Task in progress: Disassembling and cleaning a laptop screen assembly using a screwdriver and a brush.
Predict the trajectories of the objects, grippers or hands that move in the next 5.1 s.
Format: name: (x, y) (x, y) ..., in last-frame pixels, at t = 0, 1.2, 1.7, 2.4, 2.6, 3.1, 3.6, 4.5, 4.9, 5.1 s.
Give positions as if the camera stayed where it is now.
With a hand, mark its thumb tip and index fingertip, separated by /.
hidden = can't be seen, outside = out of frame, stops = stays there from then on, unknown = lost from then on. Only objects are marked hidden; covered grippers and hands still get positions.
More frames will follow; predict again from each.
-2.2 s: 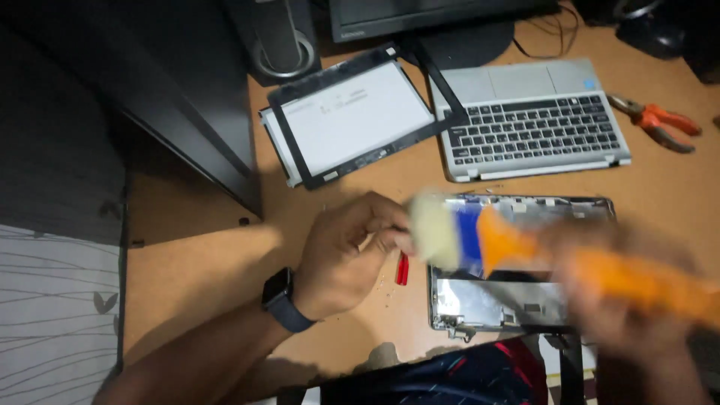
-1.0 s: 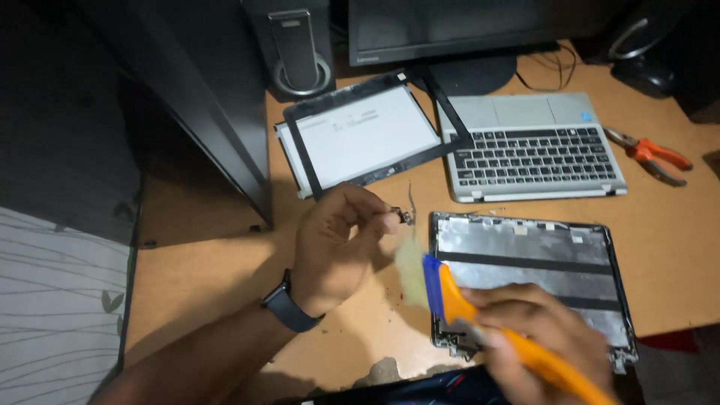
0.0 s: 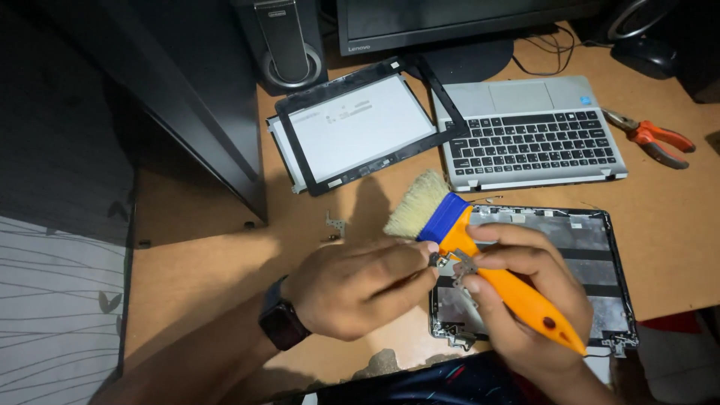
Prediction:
orange-handled paintbrush: (475, 256) (445, 300) (479, 280) (418, 306) (442, 290) (431, 297) (465, 245) (522, 237) (493, 282) (510, 247)
small metal laptop hinge: (452, 262) (397, 212) (397, 209) (399, 205) (393, 200) (393, 201) (426, 240) (403, 218) (394, 215) (395, 214)
left hand: (421, 280)/(429, 263) (396, 232)/(373, 239) (390, 227)/(367, 235) (377, 216)/(376, 230) (373, 215)/(374, 226) (367, 209)/(368, 224) (411, 250)/(405, 254) (381, 224)/(387, 218) (381, 220)/(380, 219) (382, 217)/(382, 211)
right hand: (470, 278)/(480, 263) (460, 342)/(448, 312) (483, 343)/(468, 303) (428, 339)/(420, 329) (440, 347)/(432, 326) (442, 329)/(437, 316) (444, 253)/(451, 240) (522, 258)/(516, 255) (506, 304)/(511, 274) (498, 280)/(496, 251)

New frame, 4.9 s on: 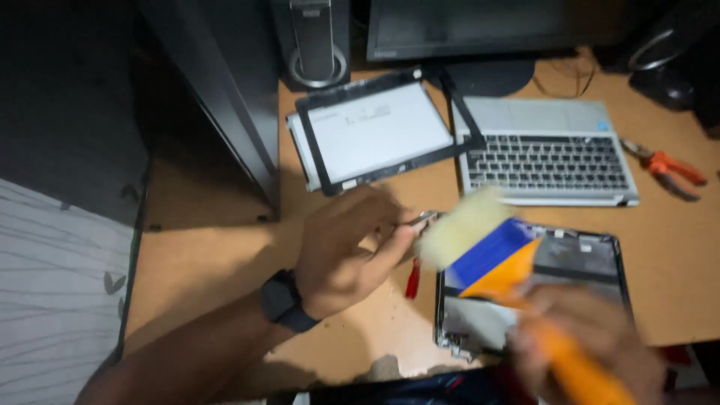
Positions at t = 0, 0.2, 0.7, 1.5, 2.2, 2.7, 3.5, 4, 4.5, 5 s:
orange-handled paintbrush: (515, 295) (533, 262) (472, 279) (497, 281) (487, 280) (493, 295) (510, 293) (490, 292) (451, 290) (460, 314)
small metal laptop hinge: (425, 218) (426, 218) (393, 193) (411, 216) (406, 216) (399, 209) (419, 203) (425, 206) (439, 210) (425, 205)
left hand: (412, 222)/(411, 222) (413, 220)/(414, 214) (402, 207)/(408, 186) (396, 212)/(420, 205) (400, 208)/(420, 210) (390, 211)/(405, 207) (394, 202)/(391, 209) (404, 203)/(406, 201) (412, 210)/(410, 207) (399, 204)/(400, 201)
right hand: (527, 318)/(535, 288) (518, 293)/(518, 264) (487, 327)/(466, 298) (517, 329)/(489, 294) (495, 317)/(479, 317) (534, 338)/(498, 324) (491, 335)/(471, 341) (478, 305)/(455, 317) (458, 343)/(443, 328) (453, 357)/(429, 327)

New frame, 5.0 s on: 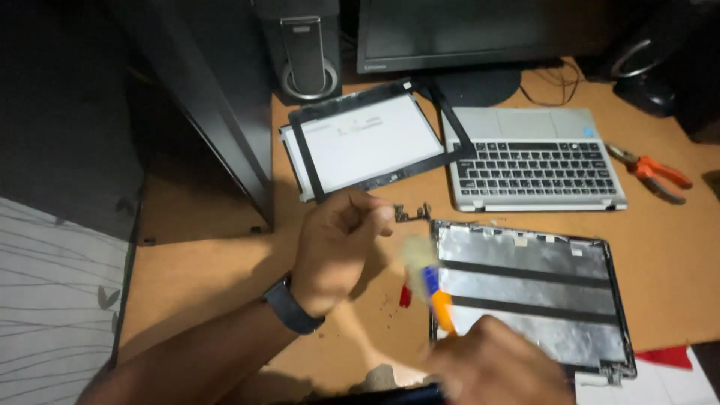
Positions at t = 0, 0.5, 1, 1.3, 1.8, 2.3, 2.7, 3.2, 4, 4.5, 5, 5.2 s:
orange-handled paintbrush: (447, 321) (540, 282) (464, 313) (462, 289) (505, 271) (537, 253) (474, 300) (542, 263) (496, 280) (482, 295) (511, 278) (527, 240)
small metal laptop hinge: (411, 213) (431, 223) (423, 216) (427, 213) (414, 215) (422, 218) (431, 214) (425, 224) (412, 211) (408, 214) (414, 220) (425, 232)
left hand: (385, 212)/(386, 210) (405, 234)/(411, 224) (397, 222)/(398, 219) (399, 224)/(401, 220) (396, 219)/(398, 222) (404, 222)/(408, 227) (406, 229)/(407, 225) (402, 231)/(400, 231) (392, 217)/(399, 210) (396, 223)/(399, 214) (391, 223)/(394, 214) (402, 229)/(405, 225)
right hand: (440, 364)/(417, 335) (558, 307)/(519, 293) (460, 331)/(488, 360) (470, 324)/(461, 296) (512, 283)/(483, 267) (510, 247)/(495, 245) (473, 296)/(467, 297) (532, 285)/(512, 264) (493, 305)/(478, 292) (504, 324)/(479, 309) (524, 296)/(496, 278) (518, 244)/(506, 229)

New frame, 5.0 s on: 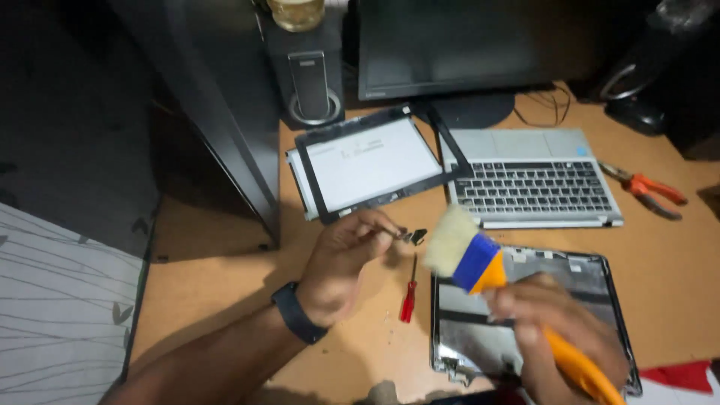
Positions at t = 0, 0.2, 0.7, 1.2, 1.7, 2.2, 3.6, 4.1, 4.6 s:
orange-handled paintbrush: (506, 292) (521, 256) (484, 274) (535, 295) (421, 329) (427, 311) hidden hidden (677, 300)
small metal laptop hinge: (413, 236) (422, 248) (446, 273) (432, 249) (415, 230) (418, 227) (373, 256) (348, 262) hidden
left hand: (390, 239)/(394, 231) (401, 245)/(403, 241) (412, 286)/(436, 280) (403, 253)/(416, 247) (387, 237)/(404, 228) (389, 235)/(394, 232) (366, 242)/(360, 251) (344, 243)/(335, 261) (396, 258)/(395, 259)
right hand: (519, 309)/(492, 293) (514, 260)/(502, 246) (466, 276)/(467, 266) (514, 328)/(503, 320) (418, 364)/(407, 344) (435, 332)/(412, 333) unknown

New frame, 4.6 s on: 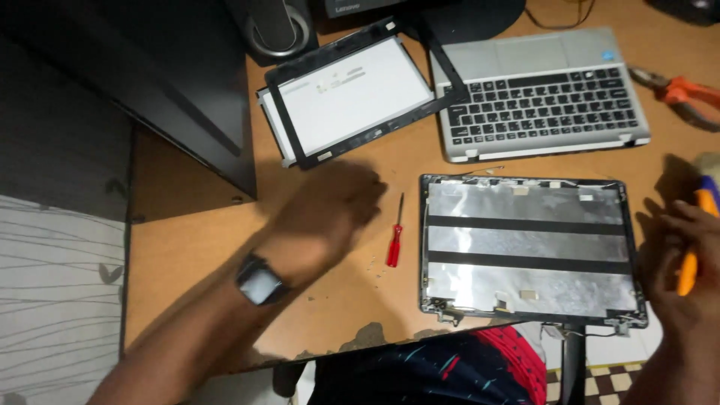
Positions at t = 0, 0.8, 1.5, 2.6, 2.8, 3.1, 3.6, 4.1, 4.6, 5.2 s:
left hand: (369, 198)/(371, 200) (347, 157)/(367, 142) (413, 213)/(422, 202) (419, 248)/(434, 243) (421, 249)/(416, 256) (419, 234)/(405, 251) (405, 216)/(415, 209) (433, 243)/(442, 198) (430, 230)/(438, 192) (418, 216)/(441, 197)
right hand: (651, 228)/(671, 217) (671, 226)/(657, 219) (714, 241)/(714, 230) outside (633, 322)/(644, 294) (641, 307)/(650, 284) (647, 301)/(658, 283) (600, 278)/(604, 240) (538, 262)/(534, 223) (508, 251)/(502, 219)

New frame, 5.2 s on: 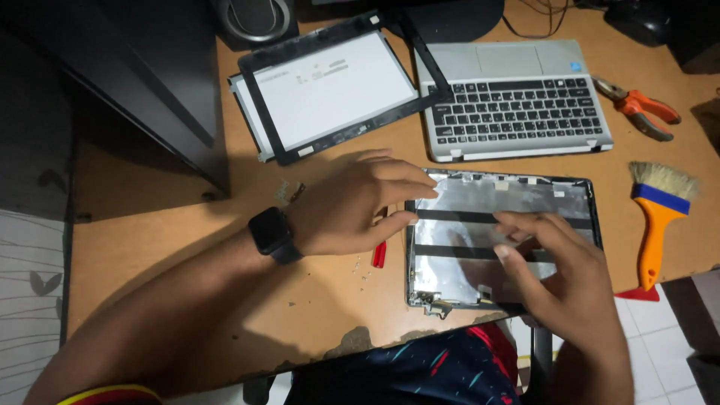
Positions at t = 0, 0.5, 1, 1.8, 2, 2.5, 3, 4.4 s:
small red screwdriver: (380, 247) (380, 247) (380, 247) (379, 193) (372, 193) (358, 206) stops
black screen bezel frame: (343, 85) (343, 85) (343, 85) (343, 85) (343, 85) (353, 77) (348, 74) (332, 47)
left hand: (413, 217)/(436, 198) (407, 196)/(404, 190) (355, 173)/(400, 163) (368, 219)/(364, 227) (376, 217)/(389, 207) (358, 140)/(351, 139) (356, 126)/(357, 115) (331, 53)/(332, 39)
right hand: (502, 252)/(496, 220) (461, 267)/(448, 240) (464, 267)/(450, 242) (470, 270)/(459, 244) (506, 278)/(491, 246) (568, 202)/(564, 173) (483, 137)/(477, 114) (355, 73)/(384, 54)

